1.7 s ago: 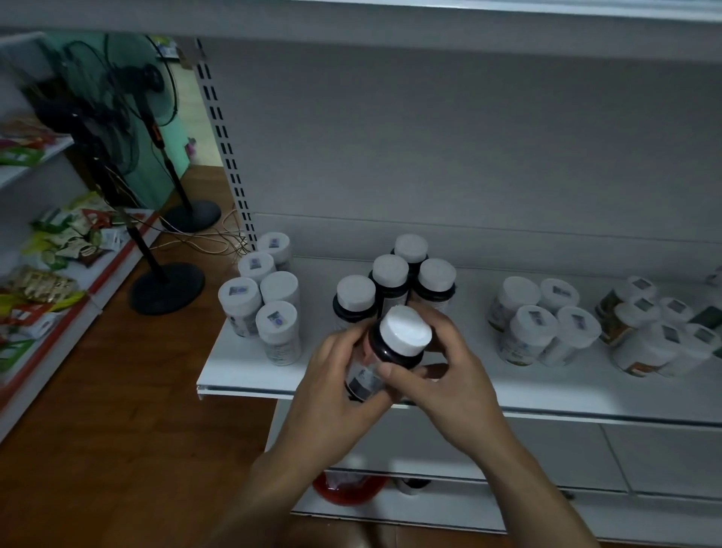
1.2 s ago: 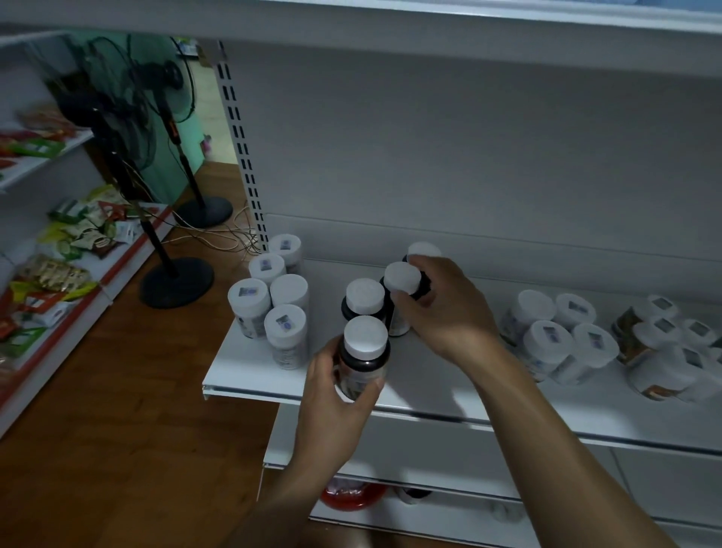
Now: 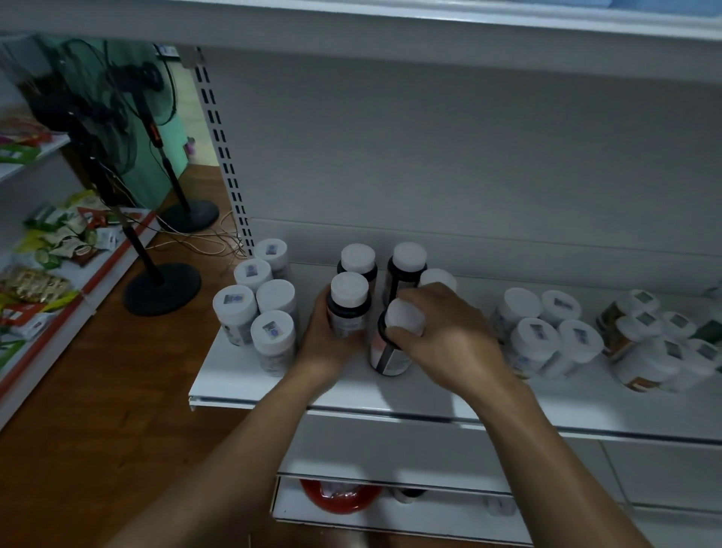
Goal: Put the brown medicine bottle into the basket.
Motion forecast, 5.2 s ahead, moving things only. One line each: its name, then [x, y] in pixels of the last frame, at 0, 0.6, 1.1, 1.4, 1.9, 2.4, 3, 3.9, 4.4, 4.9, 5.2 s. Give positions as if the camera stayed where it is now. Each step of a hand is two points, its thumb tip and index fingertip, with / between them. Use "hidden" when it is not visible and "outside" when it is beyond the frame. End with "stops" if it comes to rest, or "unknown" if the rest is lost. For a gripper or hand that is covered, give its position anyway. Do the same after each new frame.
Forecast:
brown medicine bottle with white cap: [396, 338] [387, 371] [386, 376] [405, 373] [400, 361] [431, 372] [405, 361] [411, 367] [417, 360] [419, 361] [417, 354]
left hand: [375, 331]/[349, 285] [375, 408]/[366, 338] [408, 408]/[386, 330] [414, 411]/[389, 330] [428, 396]/[379, 301] [468, 406]/[430, 300] [382, 341]/[366, 312] [382, 379]/[368, 315] [379, 368]/[367, 308] [385, 347]/[371, 314] [378, 351]/[364, 306]
right hand: [389, 326]/[398, 308] [379, 365]/[384, 323] [359, 412]/[382, 323] [390, 405]/[415, 326] [440, 351]/[401, 341] [430, 356]/[388, 345] [418, 384]/[423, 321] [428, 377]/[432, 335] [427, 372]/[439, 315] [423, 375]/[437, 310] [420, 373]/[437, 308]

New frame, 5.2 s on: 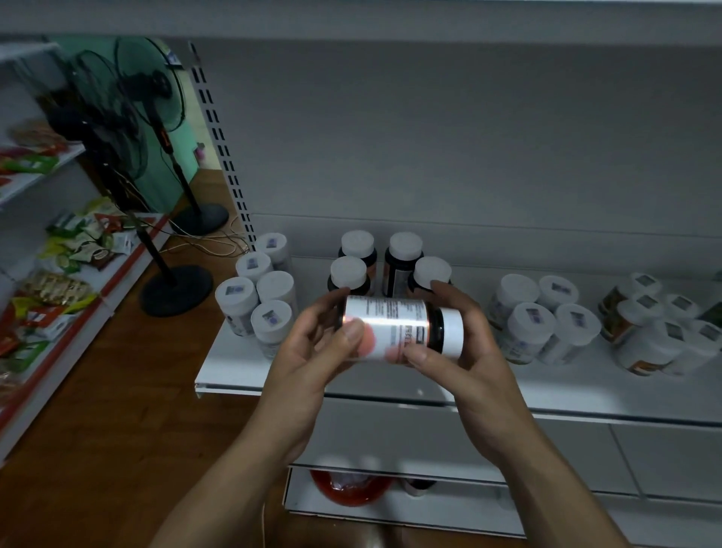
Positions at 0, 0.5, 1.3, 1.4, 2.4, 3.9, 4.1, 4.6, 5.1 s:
brown medicine bottle with white cap: [398, 330] [394, 337] [391, 336] [392, 339] [351, 330] [352, 303] stops
brown medicine bottle with white cap: [430, 279] [430, 279] [430, 279] [430, 279] [430, 279] [397, 346] [402, 339] [425, 355] [393, 328]
left hand: [366, 330]/[354, 290] [366, 350]/[354, 292] [333, 300]/[365, 324] [334, 299]/[373, 332] [370, 349]/[346, 310] [421, 373]/[397, 298] [408, 387]/[367, 304] [445, 395]/[396, 283] [391, 347]/[348, 270]
right hand: [405, 350]/[424, 289] [409, 348]/[419, 297] [408, 319]/[414, 295] [411, 314]/[410, 305] [421, 276]/[455, 245] [375, 378]/[413, 284] [433, 338]/[458, 284] [423, 345]/[389, 331] [446, 335]/[430, 309]

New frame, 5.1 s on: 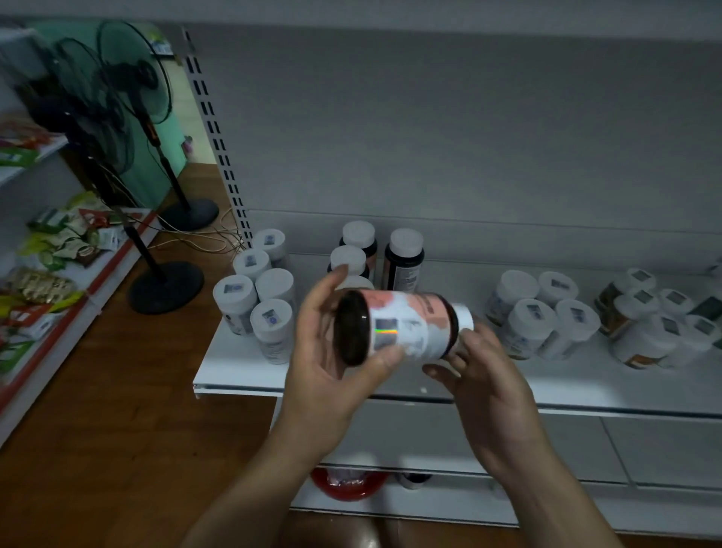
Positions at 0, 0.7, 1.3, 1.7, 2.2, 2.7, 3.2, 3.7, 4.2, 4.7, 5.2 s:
brown medicine bottle with white cap: [400, 327] [399, 340] [389, 352] [371, 351] [335, 355] [453, 425] outside hidden outside hidden hidden
left hand: [403, 347]/[356, 269] [377, 353]/[356, 304] [359, 355]/[355, 311] [345, 360]/[348, 321] [302, 345]/[339, 333] [429, 395]/[445, 386] outside outside outside unknown
right hand: [456, 333]/[437, 307] [446, 337]/[435, 314] [443, 343]/[433, 312] [429, 347]/[421, 313] [397, 333]/[399, 299] [539, 392]/[516, 356] outside outside outside unknown

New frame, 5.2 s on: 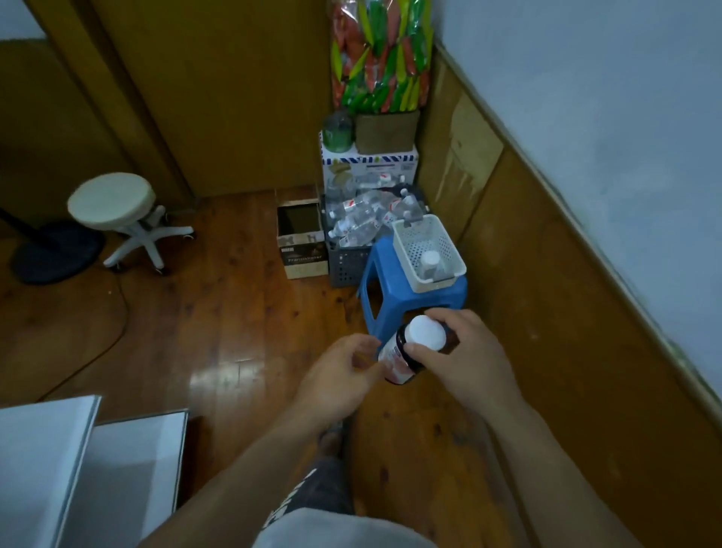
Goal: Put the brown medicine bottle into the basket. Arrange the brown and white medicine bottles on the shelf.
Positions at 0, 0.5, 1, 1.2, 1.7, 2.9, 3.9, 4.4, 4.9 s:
brown medicine bottle with white cap: [408, 349] [436, 209] [416, 223] [417, 230] [421, 221] hidden hidden hidden hidden
left hand: [392, 352]/[382, 334] [401, 228]/[393, 225] [405, 221]/[393, 221] [400, 228]/[388, 230] [354, 249]/[336, 253] unknown
right hand: [408, 338]/[425, 307] [437, 214]/[448, 201] [416, 235]/[416, 224] [417, 244]/[416, 233] [369, 247]/[365, 233] unknown

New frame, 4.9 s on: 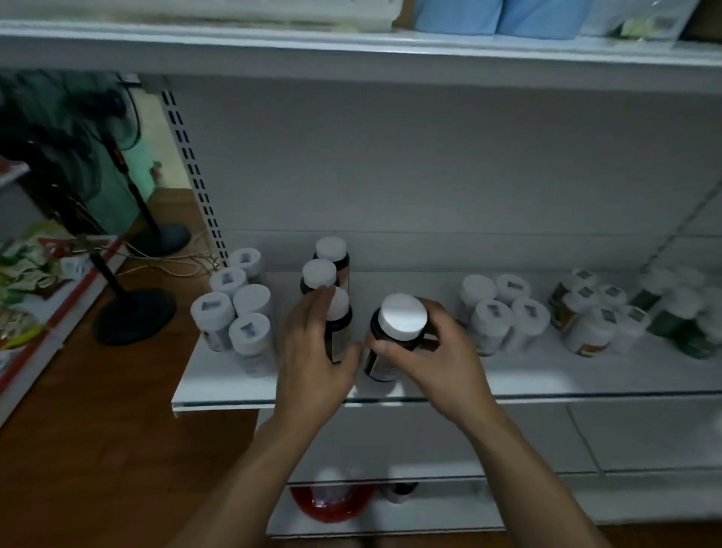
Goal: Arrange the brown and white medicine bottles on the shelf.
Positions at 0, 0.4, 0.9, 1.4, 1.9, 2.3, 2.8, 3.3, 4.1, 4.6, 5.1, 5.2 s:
brown medicine bottle with white cap: [336, 323] [323, 310] stops
brown medicine bottle with white cap: [395, 337] [355, 389] [379, 383] [386, 382] [371, 359] [373, 353] [392, 376] [401, 369] [392, 358] [393, 359] [386, 343] [387, 339]
left hand: [355, 340]/[328, 290] [394, 400]/[367, 320] [385, 414]/[348, 326] [435, 420]/[386, 305] [392, 390]/[354, 295] [363, 387]/[344, 312] [363, 367]/[361, 324] [374, 376]/[363, 314] [365, 379]/[349, 312] [370, 359]/[361, 324] [373, 369]/[367, 325] [361, 345]/[372, 326]
right hand: [373, 343]/[395, 302] [337, 414]/[365, 321] [422, 375]/[439, 318] [396, 358]/[353, 348] [428, 324]/[397, 322] [409, 374]/[419, 306] [415, 381]/[427, 316] [422, 367]/[434, 320] [417, 348]/[423, 312] [416, 361]/[422, 314] [405, 344]/[410, 312] [408, 337]/[401, 314]

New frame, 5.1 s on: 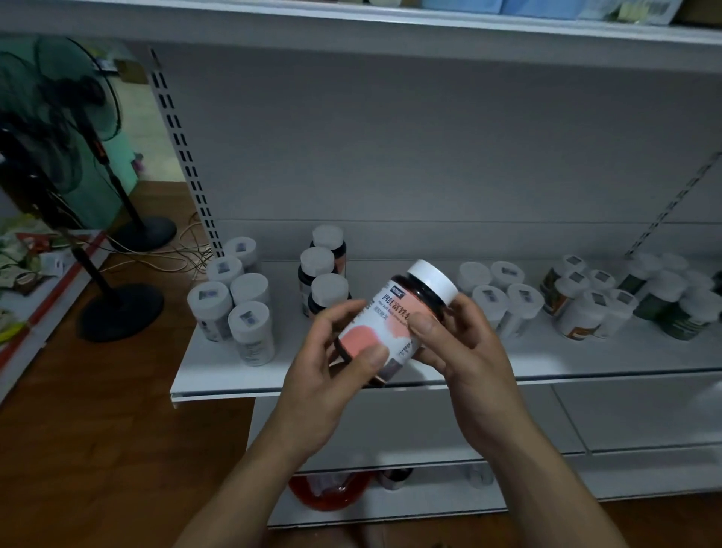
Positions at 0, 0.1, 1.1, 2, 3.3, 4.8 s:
brown medicine bottle with white cap: [328, 294] [328, 294] [335, 302] [341, 296] [446, 322] [446, 322]
brown medicine bottle with white cap: [393, 323] [392, 320] [395, 299] [364, 285] stops
white medicine bottle: [489, 305] [489, 305] [489, 305] [489, 305] [626, 356] outside
left hand: [381, 348]/[372, 307] [367, 325]/[376, 308] [358, 307]/[356, 286] [360, 303]/[361, 280] [597, 369]/[567, 318] [661, 396]/[647, 316]
right hand: [411, 324]/[413, 295] [413, 317]/[404, 297] [389, 304]/[407, 265] [392, 286]/[400, 269] [594, 388]/[602, 313] outside/[671, 304]

